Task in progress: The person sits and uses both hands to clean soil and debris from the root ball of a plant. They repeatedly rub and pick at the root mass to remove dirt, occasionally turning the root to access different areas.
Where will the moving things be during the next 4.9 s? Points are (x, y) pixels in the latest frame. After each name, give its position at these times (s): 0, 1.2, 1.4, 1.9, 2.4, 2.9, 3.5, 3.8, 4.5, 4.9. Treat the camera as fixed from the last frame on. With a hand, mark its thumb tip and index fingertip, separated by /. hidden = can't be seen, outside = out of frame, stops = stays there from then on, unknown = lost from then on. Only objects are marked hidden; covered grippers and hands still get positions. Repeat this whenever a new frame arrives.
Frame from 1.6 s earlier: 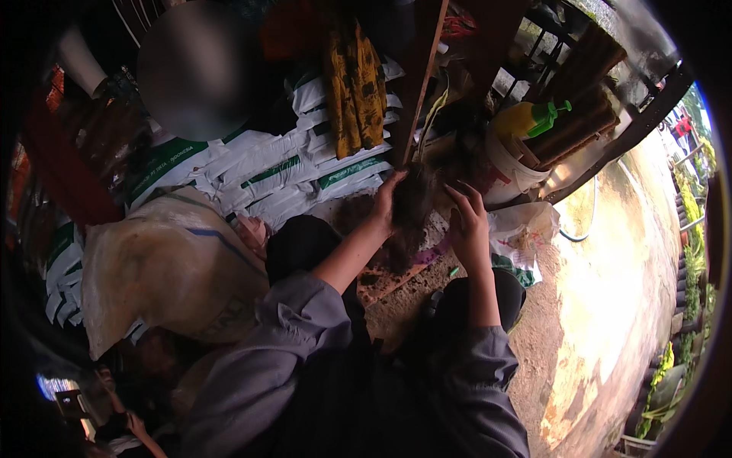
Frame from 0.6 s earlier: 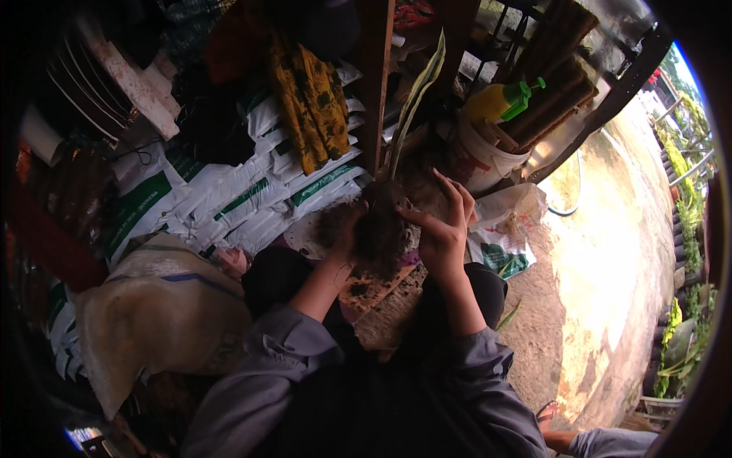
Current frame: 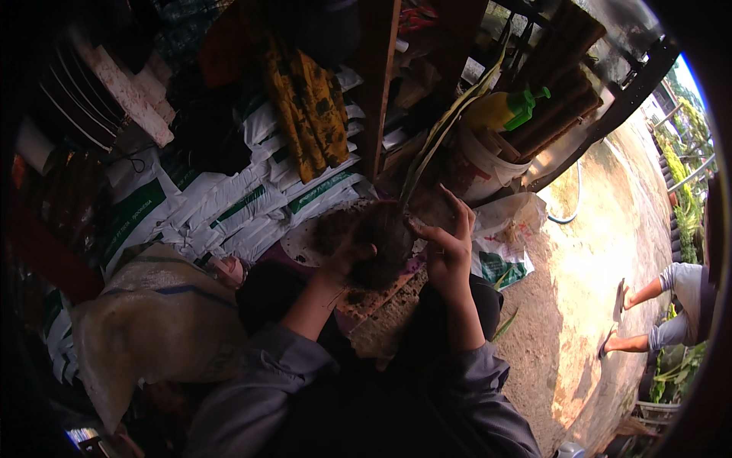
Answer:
snake plant with brown root ball: (383, 235) (379, 221) (378, 220) (387, 229) (384, 228) (381, 218) (389, 219) (387, 216) (384, 225) (386, 232)
left hand: (373, 252)/(391, 205) (398, 231)/(380, 193) (393, 231)/(377, 194) (395, 241)/(378, 203) (399, 237)/(387, 201) (395, 232)/(377, 194) (396, 231)/(385, 191) (391, 229)/(377, 188) (398, 236)/(380, 198) (407, 256)/(389, 200)
right hand: (425, 239)/(415, 227) (422, 245)/(397, 216) (404, 243)/(395, 214) (425, 252)/(415, 207) (427, 253)/(408, 231) (406, 251)/(403, 221) (421, 245)/(401, 219) (406, 251)/(387, 233) (415, 241)/(410, 220) (416, 243)/(411, 224)

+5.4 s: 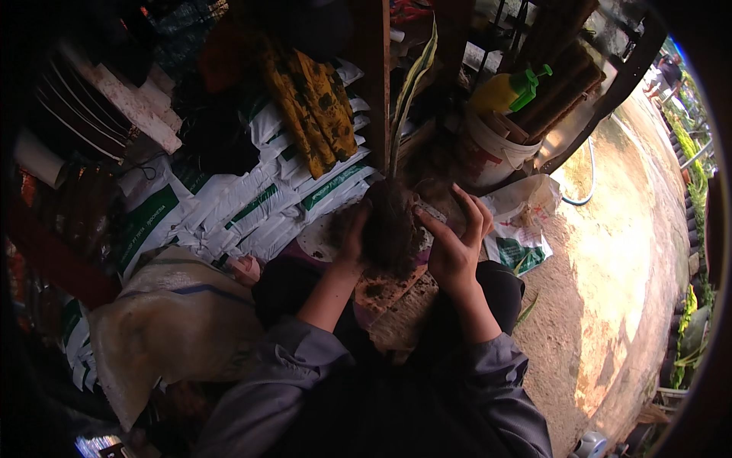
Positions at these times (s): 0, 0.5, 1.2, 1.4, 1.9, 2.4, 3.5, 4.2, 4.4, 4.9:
snake plant with brown root ball: (388, 218) (377, 213) (382, 213) (383, 213) (382, 213) (376, 214) (385, 221) (373, 220) (374, 218) (379, 213)
left hand: (352, 196)/(391, 188) (341, 188)/(391, 182) (361, 190)/(381, 182) (364, 191)/(379, 181) (369, 198)/(376, 183) (359, 197)/(360, 181) (364, 211)/(378, 186) (344, 191)/(390, 182) (346, 191)/(387, 182) (355, 188)/(392, 182)
right hand: (424, 238)/(409, 219) (415, 227)/(404, 203) (403, 243)/(397, 218) (417, 231)/(397, 211) (407, 222)/(392, 197) (404, 233)/(389, 215) (428, 231)/(406, 194) (421, 232)/(395, 213) (422, 229)/(397, 207) (400, 245)/(388, 227)

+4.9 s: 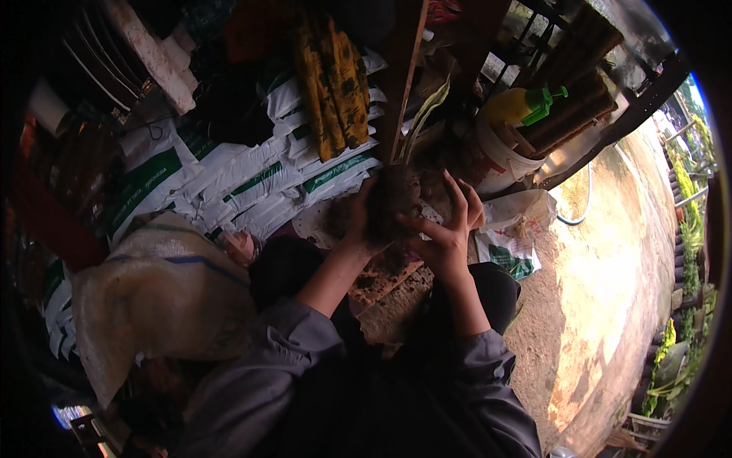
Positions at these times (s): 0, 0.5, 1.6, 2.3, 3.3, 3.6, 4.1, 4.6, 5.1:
snake plant with brown root ball: (393, 200) (397, 198) (378, 187) (377, 186) (386, 192) (387, 193) (386, 189) (387, 189) (407, 191)
left hand: (371, 173)/(409, 173) (374, 173)/(408, 170) (344, 172)/(386, 151) (344, 173)/(386, 155) (344, 173)/(393, 151) (344, 175)/(393, 153) (347, 172)/(391, 150) (361, 168)/(397, 157) (383, 174)/(403, 162)
right hand: (410, 235)/(404, 215) (405, 230)/(401, 213) (400, 231)/(408, 215) (392, 241)/(398, 226) (395, 238)/(418, 198) (396, 242)/(416, 206) (395, 248)/(405, 223) (435, 328)/(451, 260) (423, 218)/(434, 180)

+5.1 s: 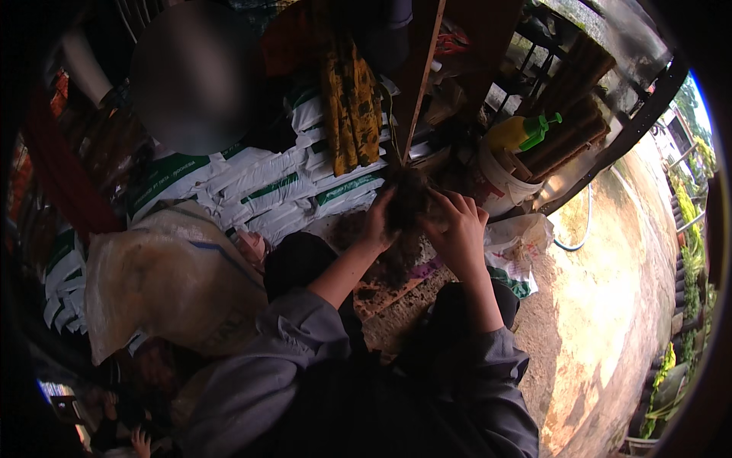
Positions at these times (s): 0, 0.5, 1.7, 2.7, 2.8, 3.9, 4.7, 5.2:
snake plant with brown root ball: (409, 199) (448, 195) (437, 241) (411, 214) (412, 211) (400, 183) stops
left hand: (390, 184)/(408, 176) (419, 185)/(427, 163) (419, 213)/(435, 212) (414, 204)/(420, 197) (418, 204)/(422, 194) (400, 198)/(397, 167) (394, 201)/(391, 171) (393, 198)/(388, 167)
right hand: (422, 221)/(432, 188) (435, 219)/(469, 194) (440, 267)/(459, 242) (440, 261)/(448, 242) (440, 259)/(447, 242) (397, 275)/(400, 265) (392, 265)/(400, 261) (395, 268)/(398, 263)

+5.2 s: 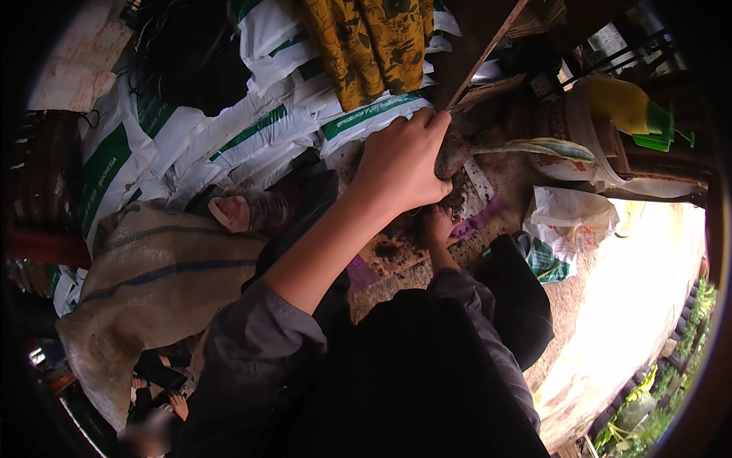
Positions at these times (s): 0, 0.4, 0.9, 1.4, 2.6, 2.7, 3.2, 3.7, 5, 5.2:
snake plant with brown root ball: (447, 152) (464, 146) (436, 140) (426, 147) (418, 138) (423, 137) (417, 143) (400, 137) (424, 177) (454, 205)
left hand: (440, 180)/(439, 121) (454, 176)/(453, 111) (431, 171)/(424, 108) (423, 179)/(409, 116) (422, 177)/(402, 101) (424, 178)/(404, 103) (420, 182)/(400, 114) (405, 172)/(380, 107) (452, 213)/(433, 140) (462, 204)/(468, 179)
right hand: (427, 215)/(432, 208) (440, 209)/(440, 199) (419, 219)/(420, 213) (427, 224)/(427, 221) (439, 222)/(436, 205) (440, 220)/(438, 205) (451, 218)/(449, 206) (432, 187)/(438, 171) (426, 212)/(435, 204) (492, 216)/(494, 203)

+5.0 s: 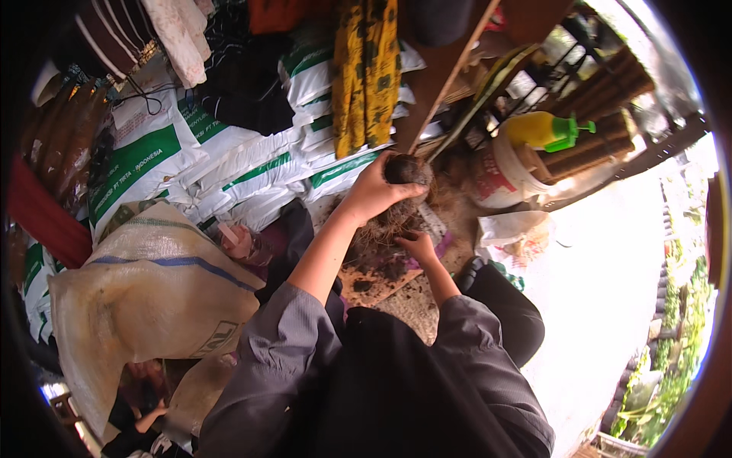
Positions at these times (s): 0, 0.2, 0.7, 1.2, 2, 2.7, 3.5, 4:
snake plant with brown root ball: (406, 177) (423, 196) (445, 228) (458, 242) (441, 234) (443, 214) (447, 214) (447, 220)
left hand: (425, 190)/(408, 160) (429, 189)/(429, 183) (441, 200)/(466, 204) (451, 208)/(468, 213) (432, 204)/(451, 209) (444, 221)/(449, 194) (444, 214)/(452, 200) (439, 207)/(452, 206)
right hand: (396, 238)/(402, 235) (447, 223)/(448, 216) (486, 228)/(487, 204) (480, 258)/(480, 238) (445, 255)/(449, 233) (454, 263)/(456, 234) (458, 242)/(467, 227) (453, 253)/(452, 236)

